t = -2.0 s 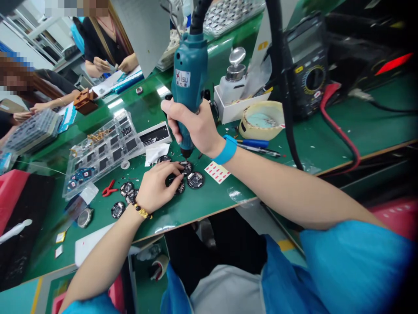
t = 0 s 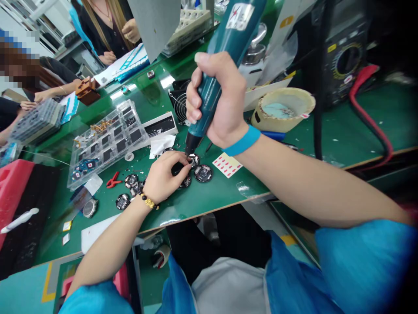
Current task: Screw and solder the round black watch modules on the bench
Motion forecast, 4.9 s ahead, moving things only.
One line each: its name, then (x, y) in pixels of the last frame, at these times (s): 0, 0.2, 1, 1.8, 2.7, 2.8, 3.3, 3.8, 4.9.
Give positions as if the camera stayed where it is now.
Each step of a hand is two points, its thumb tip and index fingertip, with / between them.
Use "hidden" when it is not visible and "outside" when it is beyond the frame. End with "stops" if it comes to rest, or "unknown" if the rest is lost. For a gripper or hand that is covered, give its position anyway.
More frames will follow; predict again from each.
teal electric screwdriver: (222, 59) (219, 62) (208, 65) (199, 71) (217, 55) (225, 51) (220, 65) (211, 65) (213, 59)
right hand: (202, 21)/(200, 87) (194, 36)/(193, 93) (172, 65)/(190, 110) (163, 80)/(193, 118) (181, 45)/(195, 101) (197, 21)/(200, 89) (197, 31)/(196, 90) (176, 61)/(191, 110) (174, 58)/(195, 110)

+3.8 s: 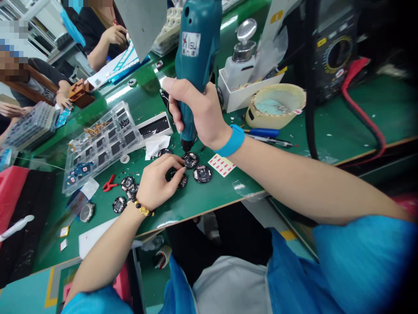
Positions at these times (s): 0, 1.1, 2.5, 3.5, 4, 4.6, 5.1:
teal electric screwdriver: (196, 65) (196, 59) (191, 63) (189, 69) (191, 66) (180, 86) (173, 93)
round black watch module: (165, 153) (165, 153) (165, 153) (164, 157) (173, 165) (177, 165) (176, 167)
left hand: (184, 169)/(182, 174) (184, 170)/(182, 175) (156, 157)/(155, 161) (160, 158)/(157, 164) (173, 169)/(172, 174) (177, 172)/(177, 175) (178, 172)/(177, 175)
right hand: (159, 63)/(180, 111) (156, 60)/(184, 111) (152, 78)/(178, 109) (155, 82)/(177, 109) (156, 80)/(178, 106) (146, 101)/(171, 120) (148, 112)/(172, 132)

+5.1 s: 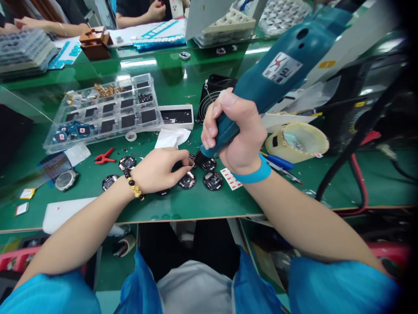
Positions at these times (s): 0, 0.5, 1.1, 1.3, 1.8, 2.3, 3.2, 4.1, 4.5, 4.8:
teal electric screwdriver: (266, 83) (251, 102) (296, 76) (279, 81) (308, 57) (268, 75) (262, 86) (276, 80) (307, 69) (297, 75)
right hand: (220, 92)/(224, 126) (190, 115)/(206, 144) (266, 54)/(250, 99) (296, 33)/(246, 99) (265, 45)/(254, 94) (237, 64)/(225, 114) (213, 89)/(222, 129) (227, 76)/(227, 126) (262, 57)/(250, 102) (304, 23)/(251, 96)

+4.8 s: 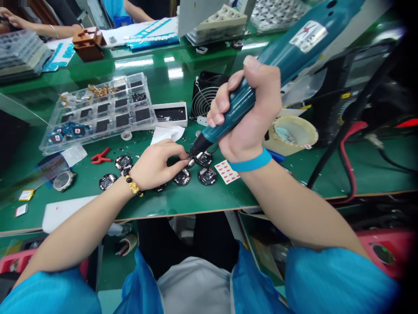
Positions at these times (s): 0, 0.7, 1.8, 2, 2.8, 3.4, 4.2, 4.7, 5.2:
teal electric screwdriver: (274, 68) (277, 64) (245, 79) (244, 79) (243, 84) (249, 82) (244, 75) (240, 74) (235, 77)
left hand: (189, 161)/(186, 165) (182, 160)/(180, 163) (182, 163)/(179, 168) (182, 163)/(179, 168) (183, 169)/(183, 173) stops
right hand: (273, 19)/(236, 91) (267, 22)/(235, 89) (204, 85)/(211, 120) (205, 80)/(209, 120) (195, 89)/(213, 126) (206, 79)/(211, 118) (203, 76)/(206, 113) (202, 73)/(209, 120) (207, 69)/(205, 126)

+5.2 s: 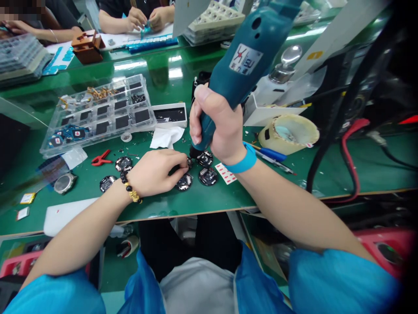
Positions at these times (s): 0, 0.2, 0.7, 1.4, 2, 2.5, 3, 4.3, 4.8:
teal electric screwdriver: (234, 77) (234, 77) (289, 56) (267, 70) (279, 59) (249, 70) (246, 72) (297, 54) (279, 63)
right hand: (205, 70)/(204, 127) (199, 74)/(205, 132) (256, 24)/(240, 92) (247, 41)/(233, 88) (271, 15)/(245, 80) (219, 58)/(208, 118) (215, 60)/(205, 119) (242, 50)/(235, 104) (289, 9)/(233, 94)

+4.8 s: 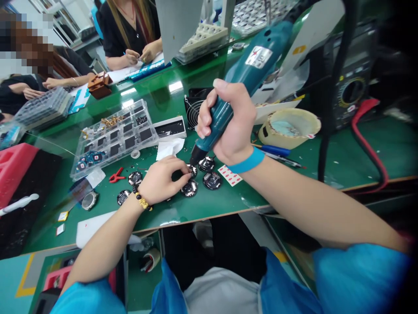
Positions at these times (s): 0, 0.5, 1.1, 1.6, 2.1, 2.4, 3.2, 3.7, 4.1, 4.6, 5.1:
teal electric screwdriver: (240, 83) (243, 84) (241, 84) (247, 81) (248, 77) (234, 85) (240, 83) (234, 81) (234, 81) (230, 81) (224, 88)
left hand: (190, 175)/(189, 178) (191, 172)/(188, 174) (191, 171)/(188, 174) (190, 169)/(189, 173) (164, 147)/(164, 152) (114, 191)/(116, 193) unknown
right hand: (231, 52)/(214, 109) (218, 71)/(214, 105) (225, 57)/(211, 106) (244, 38)/(218, 97) (227, 74)/(225, 90) (222, 80)/(220, 96) (219, 68)/(217, 96) (209, 66)/(207, 105) (208, 69)/(209, 107) (204, 80)/(207, 109) (195, 87)/(207, 120)

